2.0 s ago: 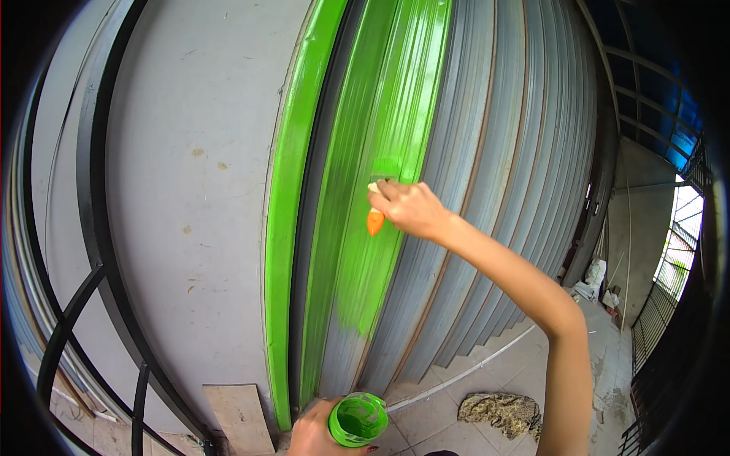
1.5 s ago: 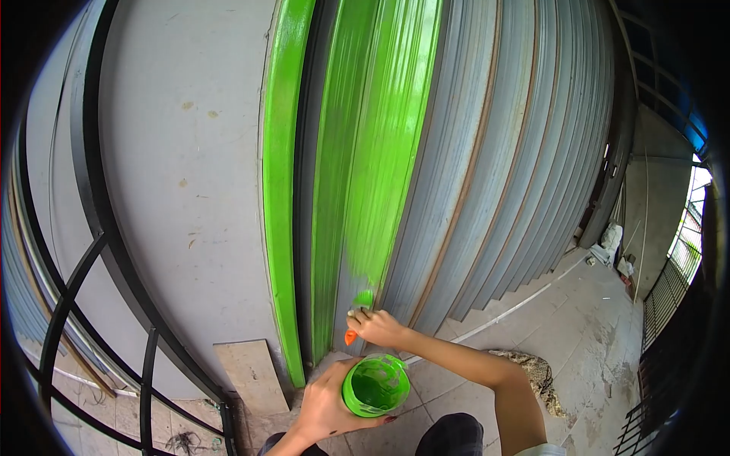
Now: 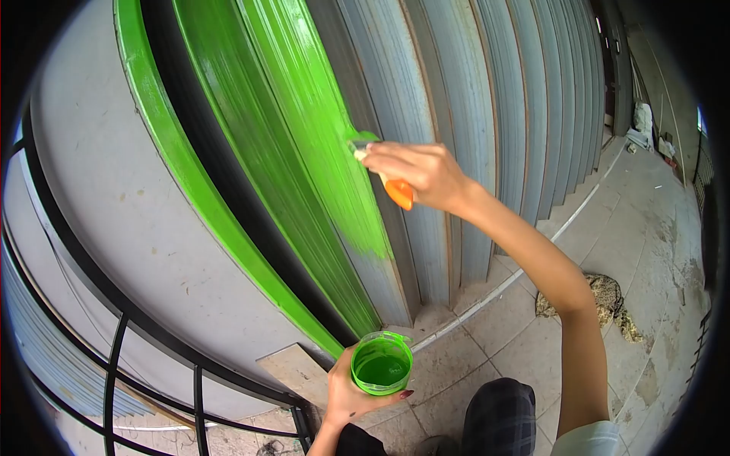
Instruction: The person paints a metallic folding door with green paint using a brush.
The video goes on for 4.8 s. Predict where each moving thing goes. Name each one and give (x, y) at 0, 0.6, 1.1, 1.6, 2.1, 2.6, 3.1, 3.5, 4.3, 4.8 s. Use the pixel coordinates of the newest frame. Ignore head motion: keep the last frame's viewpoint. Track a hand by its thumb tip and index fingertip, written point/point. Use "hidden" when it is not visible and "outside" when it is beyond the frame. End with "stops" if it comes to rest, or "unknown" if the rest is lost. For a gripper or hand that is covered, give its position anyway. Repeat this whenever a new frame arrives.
paintbrush with orange-tipped handle: (378, 166) (388, 230) (400, 229) (408, 210) (419, 250) (417, 273) (416, 296) (424, 326) (417, 279) (421, 283)
jar of green paint: (382, 365) (378, 359) (374, 361) (377, 364) (377, 369) (376, 374) (345, 385) (374, 376) (374, 399) (376, 404)
left hand: (407, 389)/(376, 347) (406, 379)/(377, 345) (401, 383)/(373, 345) (404, 384)/(373, 346) (404, 389)/(371, 353) (405, 398)/(364, 359) (374, 407)/(336, 370) (398, 394)/(372, 363) (392, 413)/(371, 388) (393, 419)/(372, 393)
right hand: (383, 170)/(372, 160) (392, 235)/(386, 229) (405, 233)/(398, 225) (411, 221)/(405, 212) (422, 259)/(418, 251) (422, 278)/(418, 273) (419, 298)/(414, 296) (426, 321)/(419, 320) (420, 287)/(414, 284) (424, 287)/(418, 283)

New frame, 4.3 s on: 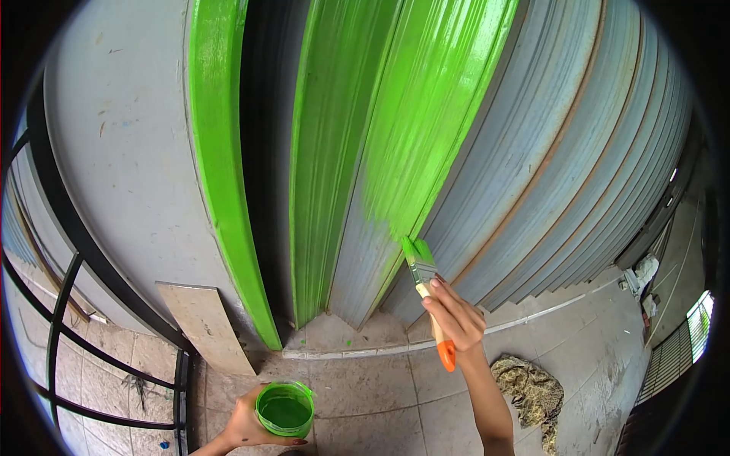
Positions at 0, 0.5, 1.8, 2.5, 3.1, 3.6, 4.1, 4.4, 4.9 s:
paintbrush with orange-tipped handle: (428, 294) (428, 301) (378, 340) (385, 339) (371, 343) (369, 362) (446, 383) (434, 391) (370, 424)
jar of green paint: (285, 412) (284, 419) (285, 426) (286, 428) (286, 429) (287, 430) (325, 399) (333, 392) (333, 387)
left hand: (301, 441)/(286, 394) (300, 449)/(285, 401) outside/(290, 410) outside/(289, 410) unknown
right hand: (423, 305)/(422, 299) (426, 308)/(427, 301) (381, 341)/(379, 336) (386, 336)/(385, 331) (371, 344)/(372, 337) (371, 367)/(367, 360) (452, 383)/(451, 372) (436, 398)/(442, 382) (368, 431)/(371, 418)

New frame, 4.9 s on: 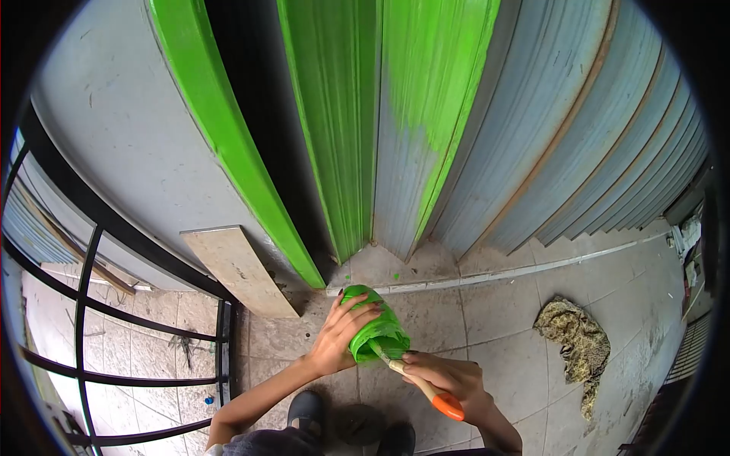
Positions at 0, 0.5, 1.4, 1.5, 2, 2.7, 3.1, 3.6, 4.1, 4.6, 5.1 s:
paintbrush with orange-tipped handle: (408, 374) (404, 380) (427, 348) (426, 345) (436, 336) (413, 250) (387, 117) (347, 142) (347, 177) (356, 221) (378, 197)
jar of green paint: (373, 327) (383, 333) (395, 338) (395, 335) (397, 333) (342, 326) (348, 318) (333, 323) (337, 328) stops
left hand: (372, 350)/(378, 313) (383, 357)/(397, 328) (391, 354)/(388, 310) (392, 351)/(387, 307) (392, 352)/(386, 306) (356, 353)/(325, 303) (356, 347)/(335, 296) (338, 352)/(323, 302) (339, 359)/(328, 308) (339, 363)/(327, 309) (341, 366)/(329, 310)
right hand: (406, 382)/(408, 367) (401, 383)/(397, 371) (420, 352)/(429, 338) (420, 348)/(430, 336) (435, 334)/(442, 326) (402, 259)/(405, 236) (383, 132)/(370, 112) (349, 147)/(342, 139) (353, 178)/(349, 173) (364, 219)/(361, 216) (375, 211)/(369, 209)

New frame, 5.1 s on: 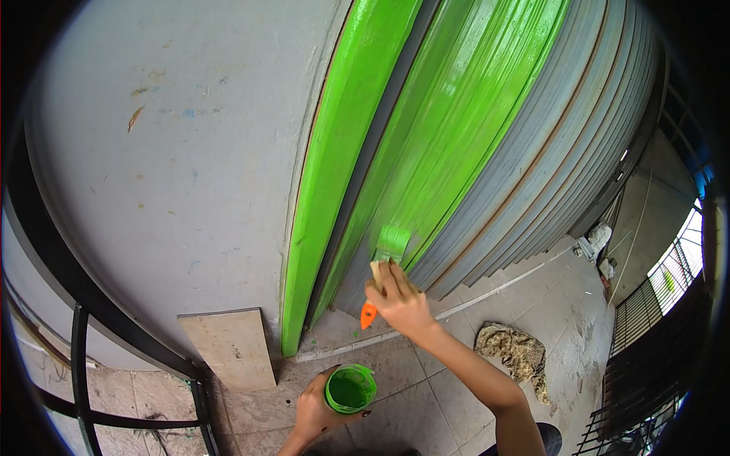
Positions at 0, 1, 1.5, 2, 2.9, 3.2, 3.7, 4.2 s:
paintbrush with orange-tipped handle: (381, 274) (412, 283) (452, 252) (447, 251) (388, 301) (397, 291) (418, 275) (431, 251)
right hand: (377, 285)/(376, 284) (410, 289)/(411, 287) (447, 269)/(445, 256) (436, 268)/(437, 258) (394, 299)/(392, 296) (397, 296)/(396, 294) (411, 283)/(411, 279) (418, 268)/(417, 262)

